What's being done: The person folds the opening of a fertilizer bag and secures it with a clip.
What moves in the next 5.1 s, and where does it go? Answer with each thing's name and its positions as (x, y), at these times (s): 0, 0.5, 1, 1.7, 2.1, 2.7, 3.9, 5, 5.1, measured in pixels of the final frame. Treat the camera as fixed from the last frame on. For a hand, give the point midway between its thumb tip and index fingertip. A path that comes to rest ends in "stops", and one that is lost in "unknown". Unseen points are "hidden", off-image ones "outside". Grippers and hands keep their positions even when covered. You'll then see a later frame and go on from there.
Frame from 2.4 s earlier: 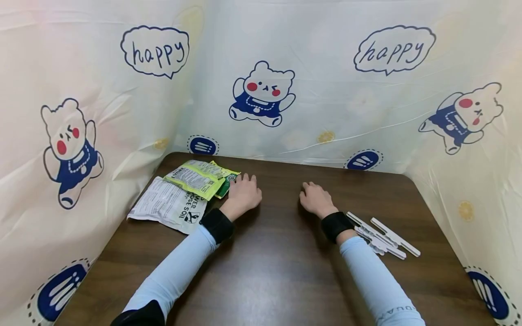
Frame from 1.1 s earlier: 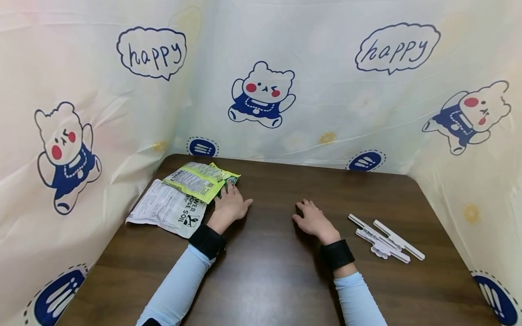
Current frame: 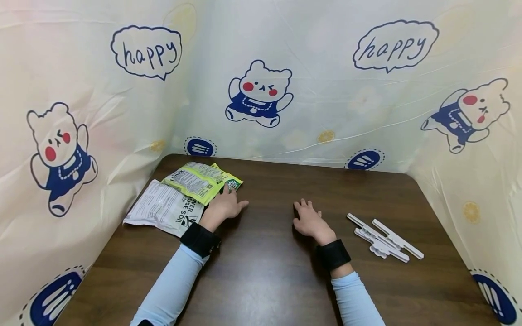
small yellow and dark green fertilizer bag: (226, 179) (229, 179) (238, 183) (239, 183) (246, 187) (248, 188) (262, 198) (272, 204) (273, 205)
left hand: (232, 195) (234, 199) (244, 204) (244, 206) (251, 211) (254, 213) (261, 218) (268, 228) (268, 229)
right hand: (288, 210) (288, 210) (288, 210) (288, 210) (288, 211) (286, 212) (275, 214) (277, 219) (277, 220)

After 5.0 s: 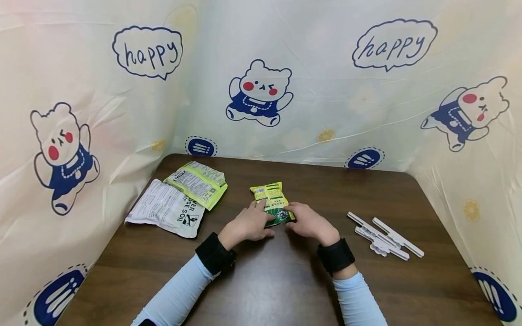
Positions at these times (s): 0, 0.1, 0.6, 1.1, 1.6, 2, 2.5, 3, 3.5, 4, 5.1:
left hand: (268, 227) (269, 228) (269, 234) (264, 236) (261, 231) (259, 225) (260, 219) (263, 209) (264, 200) (263, 197) (271, 203)
right hand: (277, 217) (277, 219) (279, 225) (278, 231) (278, 231) (276, 229) (272, 223) (274, 210) (276, 200) (281, 190) (281, 194)

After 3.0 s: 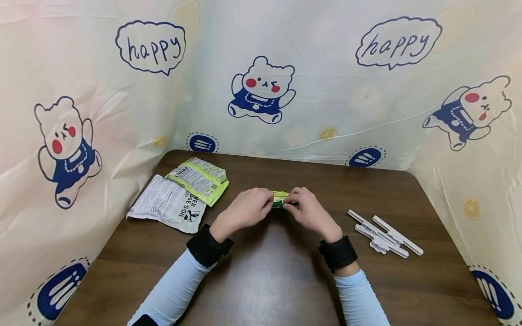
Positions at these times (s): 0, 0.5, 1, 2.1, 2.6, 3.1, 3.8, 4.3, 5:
small yellow and dark green fertilizer bag: (278, 199) (278, 205) (278, 207) (280, 206) (280, 206) (279, 208) stops
left hand: (264, 206) (265, 197) (265, 194) (272, 200) (272, 199) (272, 197) (270, 200) stops
right hand: (276, 207) (278, 197) (283, 187) (282, 192) (280, 200) (280, 201) (284, 203) stops

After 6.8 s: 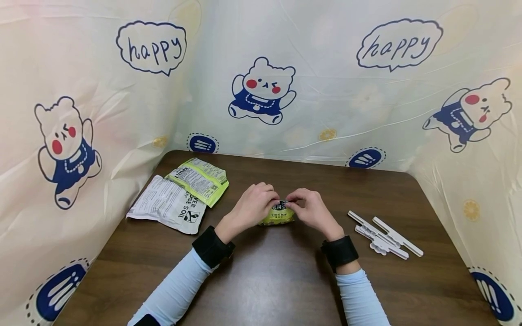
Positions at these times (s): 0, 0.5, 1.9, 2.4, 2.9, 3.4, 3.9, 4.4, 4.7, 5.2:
right hand: (278, 204) (278, 204) (271, 203) (272, 204) (275, 204) (283, 204) (284, 205) (284, 205) (284, 206) (324, 208)

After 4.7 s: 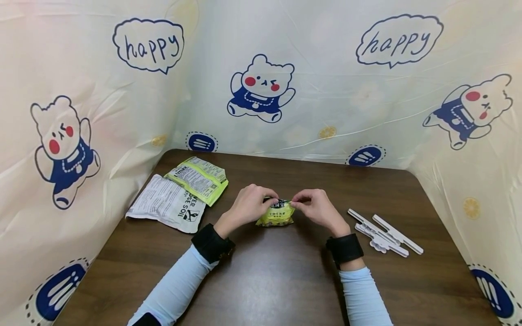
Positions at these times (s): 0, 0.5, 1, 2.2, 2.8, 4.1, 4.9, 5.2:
long white sealing clip: (374, 227) (375, 226) (375, 225) (365, 220) (364, 217) (339, 205) (323, 203) (322, 202)
right hand: (284, 205) (324, 206) (362, 222) (360, 210) (354, 213) (331, 203) (316, 202) (315, 202)

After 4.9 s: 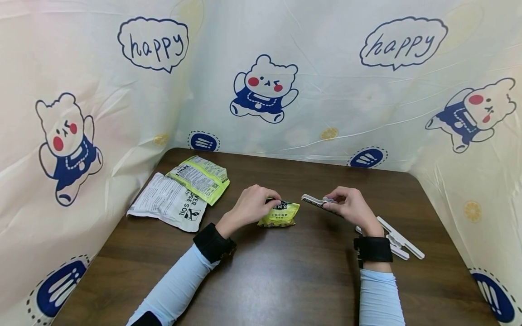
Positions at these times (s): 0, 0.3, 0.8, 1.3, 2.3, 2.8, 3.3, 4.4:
long white sealing clip: (325, 204) (324, 203) (321, 203) (312, 206) (309, 205) (309, 205) (310, 205) (304, 206)
right hand: (317, 203) (316, 203) (314, 203) (305, 206) (300, 204) (300, 205) (301, 206) (296, 206)

